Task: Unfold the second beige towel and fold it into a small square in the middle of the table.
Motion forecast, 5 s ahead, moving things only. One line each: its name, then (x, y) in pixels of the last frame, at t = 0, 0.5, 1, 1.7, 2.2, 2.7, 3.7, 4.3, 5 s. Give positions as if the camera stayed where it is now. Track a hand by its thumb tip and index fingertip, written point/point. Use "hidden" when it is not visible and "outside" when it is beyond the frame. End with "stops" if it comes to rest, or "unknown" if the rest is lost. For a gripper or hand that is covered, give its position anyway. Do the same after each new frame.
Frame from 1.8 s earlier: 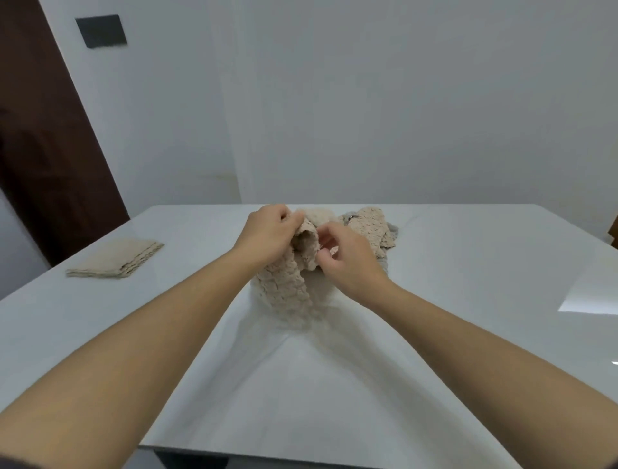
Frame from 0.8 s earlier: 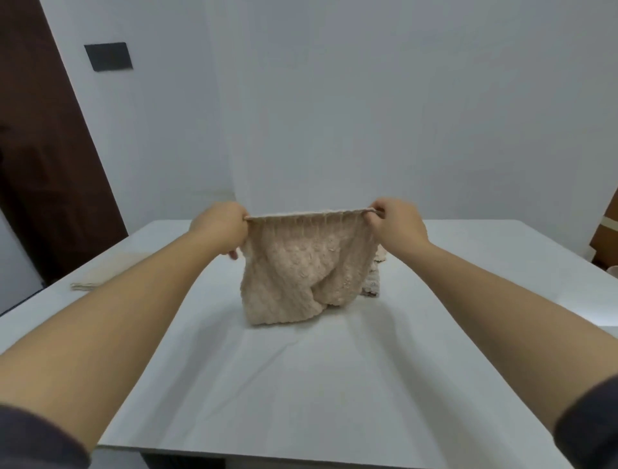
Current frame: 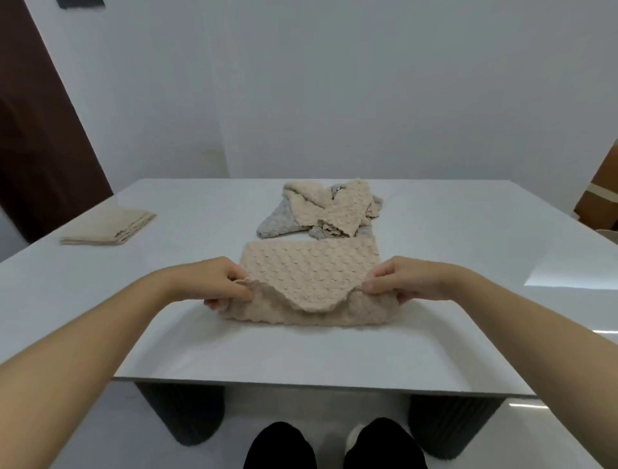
beige textured towel: (309, 285) (308, 305) (315, 314) (332, 309) (330, 313) (325, 316) (321, 318) (328, 317) (323, 314)
left hand: (251, 295)/(230, 296) (281, 259)/(283, 248) (303, 277)/(294, 252) (320, 270)/(309, 247) (318, 274)/(309, 250) (314, 266)/(314, 245) (298, 271)/(288, 249) (299, 269)/(287, 246) (280, 307)/(269, 276)
right hand: (361, 290)/(369, 298) (337, 253)/(335, 249) (318, 276)/(331, 252) (338, 267)/(345, 247) (339, 272)/(347, 251) (326, 271)/(327, 251) (309, 264)/(309, 246) (352, 265)/(356, 247) (353, 265)/(357, 248)

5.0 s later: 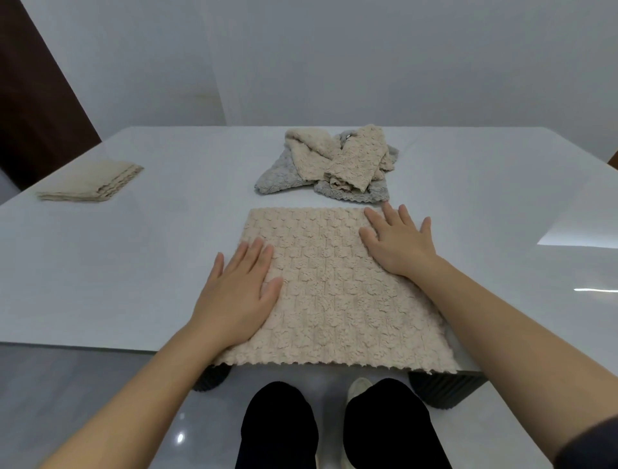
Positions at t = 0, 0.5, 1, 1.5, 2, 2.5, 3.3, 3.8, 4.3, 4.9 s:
beige textured towel: (328, 280) (327, 279) (327, 280) (328, 285) (327, 285) (327, 256) (329, 238) stops
left hand: (280, 275)/(268, 239) (278, 274)/(268, 239) (268, 277)/(259, 242) (248, 331)/(260, 306) (230, 337)/(242, 319) (254, 236)/(250, 247) (260, 203)/(252, 218) (256, 202)/(252, 205) (263, 190)/(261, 171) (284, 222)/(277, 200)
right hand: (364, 227)/(368, 207) (295, 288)/(304, 248) (365, 296)/(371, 254) (397, 347)/(382, 293) (419, 348)/(409, 335) (405, 234)/(404, 245) (393, 206)/(391, 208) (400, 202)/(395, 203) (393, 206)/(394, 194) (391, 208)/(399, 211)

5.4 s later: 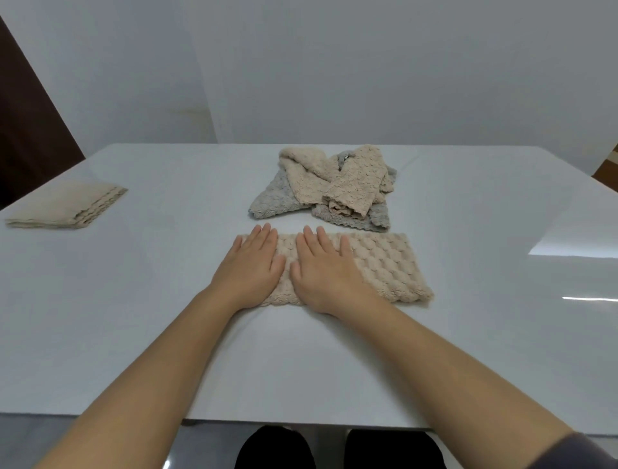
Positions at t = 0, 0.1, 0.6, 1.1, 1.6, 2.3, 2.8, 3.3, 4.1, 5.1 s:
beige textured towel: (326, 269) (326, 268) (323, 268) (324, 268) (323, 267) (328, 268) (326, 267) (325, 268) (327, 268) (308, 269)
left hand: (279, 252)/(272, 226) (279, 251)/(272, 225) (280, 252)/(272, 225) (281, 252)/(273, 226) (281, 250)/(270, 221) (334, 257)/(322, 229) (285, 254)/(271, 228) (285, 255)/(272, 229) (228, 240)/(226, 251) (247, 228)/(246, 233)
right hand: (294, 256)/(301, 228) (295, 259)/(300, 231) (317, 260)/(329, 230) (340, 259)/(353, 230) (352, 257)/(364, 228) (354, 256)/(365, 228) (353, 258)/(364, 229) (323, 261)/(328, 232) (314, 255)/(322, 227) (311, 233)/(314, 210)

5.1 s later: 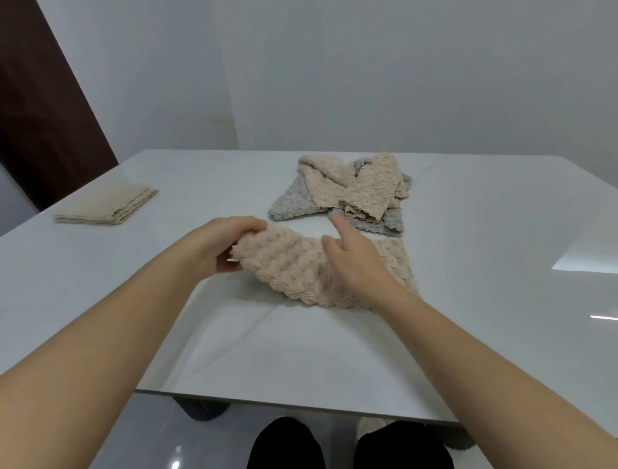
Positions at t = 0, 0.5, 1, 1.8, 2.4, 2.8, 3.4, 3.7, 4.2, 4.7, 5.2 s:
beige textured towel: (323, 268) (367, 264) (369, 270) (368, 291) (365, 297) (361, 298) (364, 296) (364, 296) (360, 295) (370, 293) (377, 297)
left hand: (268, 227)/(267, 232) (337, 237)/(347, 228) (356, 265)/(354, 235) (328, 265)/(329, 254) (345, 267)/(328, 269) (334, 270)/(318, 268) (350, 269)/(333, 280) (333, 284)/(344, 283) (325, 281)/(321, 278) (359, 267)/(367, 239) (370, 272)/(376, 247)
right hand: (327, 233)/(331, 213) (381, 240)/(370, 243) (387, 252)/(380, 250) (367, 244)/(356, 229) (361, 252)/(350, 243) (360, 253)/(351, 242) (361, 252)/(350, 242) (360, 252)/(350, 243) (359, 253)/(350, 243) (385, 243)/(377, 226) (431, 255)/(416, 238)

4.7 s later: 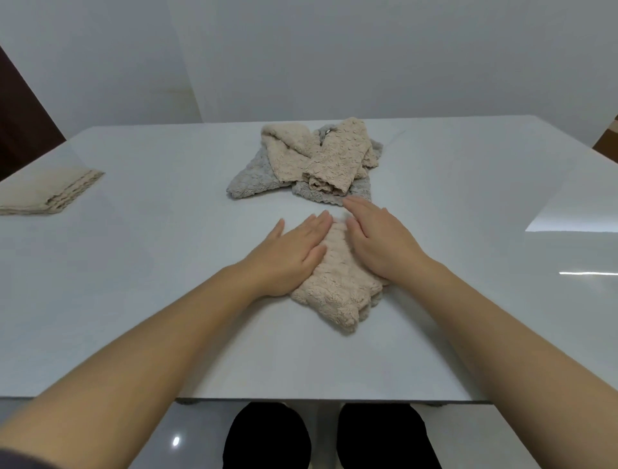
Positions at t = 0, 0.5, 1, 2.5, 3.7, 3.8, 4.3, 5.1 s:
beige textured towel: (335, 271) (342, 274) (322, 267) (308, 266) (309, 256) (309, 257) (307, 256) (304, 257)
left hand: (322, 244)/(331, 213) (333, 249)/(341, 221) (314, 246)/(308, 217) (349, 257)/(336, 220) (236, 228)/(246, 188) (261, 221)/(259, 182) (293, 246)/(280, 216) (287, 246)/(281, 218)
right hand: (348, 216)/(342, 199) (396, 226)/(381, 208) (370, 256)/(360, 260) (365, 231)/(353, 211) (355, 235)/(357, 207) (346, 216)/(345, 188) (313, 243)/(312, 211) (301, 245)/(295, 217)

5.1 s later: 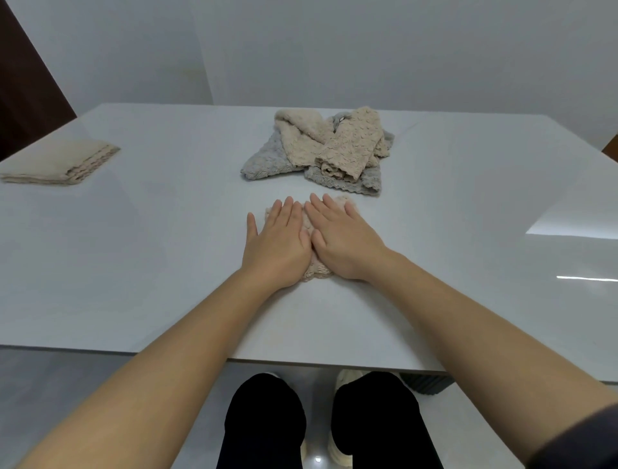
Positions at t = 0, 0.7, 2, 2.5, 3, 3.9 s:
beige textured towel: (315, 238) (317, 239) (322, 238) (320, 241) (321, 238) (221, 145)
left hand: (300, 226)/(294, 200) (299, 224)/(282, 194) (315, 229)/(300, 199) (304, 231)/(294, 200) (260, 217)/(260, 223) (193, 128)/(196, 136)
right hand: (313, 226)/(309, 200) (323, 227)/(325, 198) (338, 228)/(332, 200) (338, 231)/(325, 204) (363, 210)/(361, 191) (241, 134)/(244, 139)

